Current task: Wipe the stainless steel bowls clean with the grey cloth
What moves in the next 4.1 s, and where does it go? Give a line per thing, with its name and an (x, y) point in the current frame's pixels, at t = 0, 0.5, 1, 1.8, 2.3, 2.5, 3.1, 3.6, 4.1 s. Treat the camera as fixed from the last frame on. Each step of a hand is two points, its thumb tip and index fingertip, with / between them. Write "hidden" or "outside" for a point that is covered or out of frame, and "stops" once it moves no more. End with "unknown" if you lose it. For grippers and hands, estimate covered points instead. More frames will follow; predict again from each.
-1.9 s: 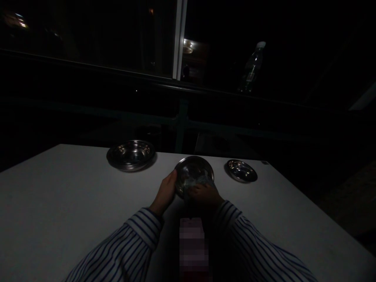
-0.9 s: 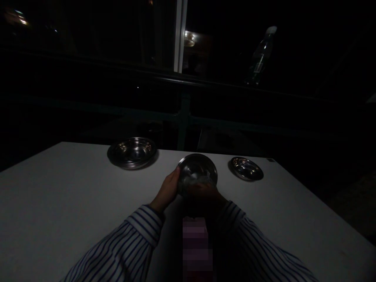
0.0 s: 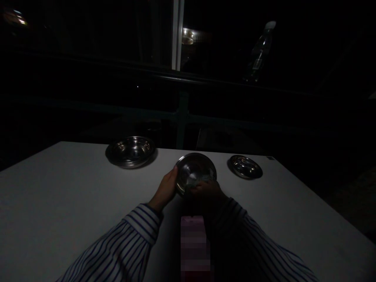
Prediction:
grey cloth: (199, 182) (199, 183) (198, 181) (199, 180) (199, 180) (188, 180) stops
left hand: (177, 165)/(185, 168) (177, 165)/(185, 168) (177, 166)/(185, 168) (177, 165)/(184, 167) (177, 165)/(185, 168) (177, 166)/(183, 167) (175, 165)/(180, 162) (178, 167)/(184, 165) (177, 166)/(182, 166)
right hand: (190, 196)/(187, 194) (189, 195)/(187, 194) (187, 193)/(185, 190) (188, 194)/(186, 192) (188, 194)/(187, 193) (181, 193)/(178, 183) (179, 195)/(177, 181) (183, 193)/(181, 185) (183, 195)/(179, 183)

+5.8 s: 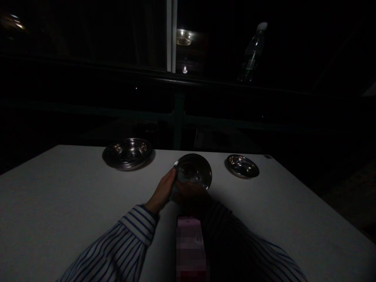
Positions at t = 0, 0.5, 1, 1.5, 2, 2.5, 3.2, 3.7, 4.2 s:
grey cloth: (183, 186) (189, 183) (185, 185) (193, 184) (183, 184) (185, 188) (193, 184) (192, 185) (187, 186)
right hand: (175, 194)/(174, 181) (183, 195)/(181, 191) (177, 196)/(174, 185) (185, 199)/(182, 195) (175, 198)/(173, 185) (177, 199)/(176, 191) (185, 198)/(181, 193) (183, 198)/(181, 191) (179, 198)/(178, 190)

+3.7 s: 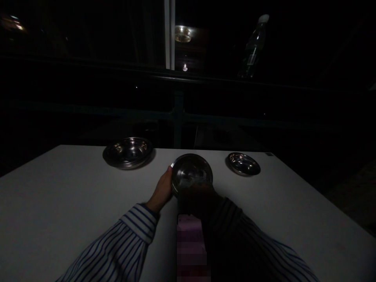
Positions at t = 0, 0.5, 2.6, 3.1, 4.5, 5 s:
small stainless steel bowl: (192, 175) (192, 175) (191, 178) (190, 179) (189, 185) (188, 191)
grey cloth: (193, 183) (188, 185) (186, 188) (185, 188) (219, 178) (196, 167)
left hand: (170, 166)/(181, 171) (171, 166)/(181, 167) (171, 165)/(180, 175) (171, 165)/(180, 173) (172, 172)/(177, 186) (193, 157)/(195, 157)
right hand: (184, 196)/(181, 190) (179, 196)/(179, 188) (181, 206)/(176, 192) (183, 206)/(179, 196) (227, 166)/(216, 168) (196, 162)/(187, 156)

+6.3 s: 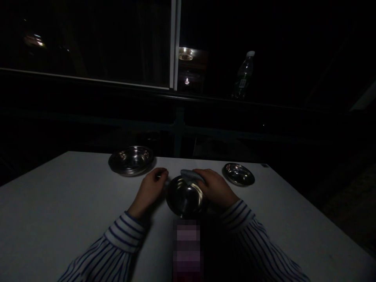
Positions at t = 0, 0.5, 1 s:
grey cloth: (193, 176) (182, 191) hidden
left hand: (170, 173)/(170, 172) (174, 189)/(178, 185) (167, 187)/(174, 188)
right hand: (198, 180)/(191, 172) (186, 198)/(185, 195) unknown

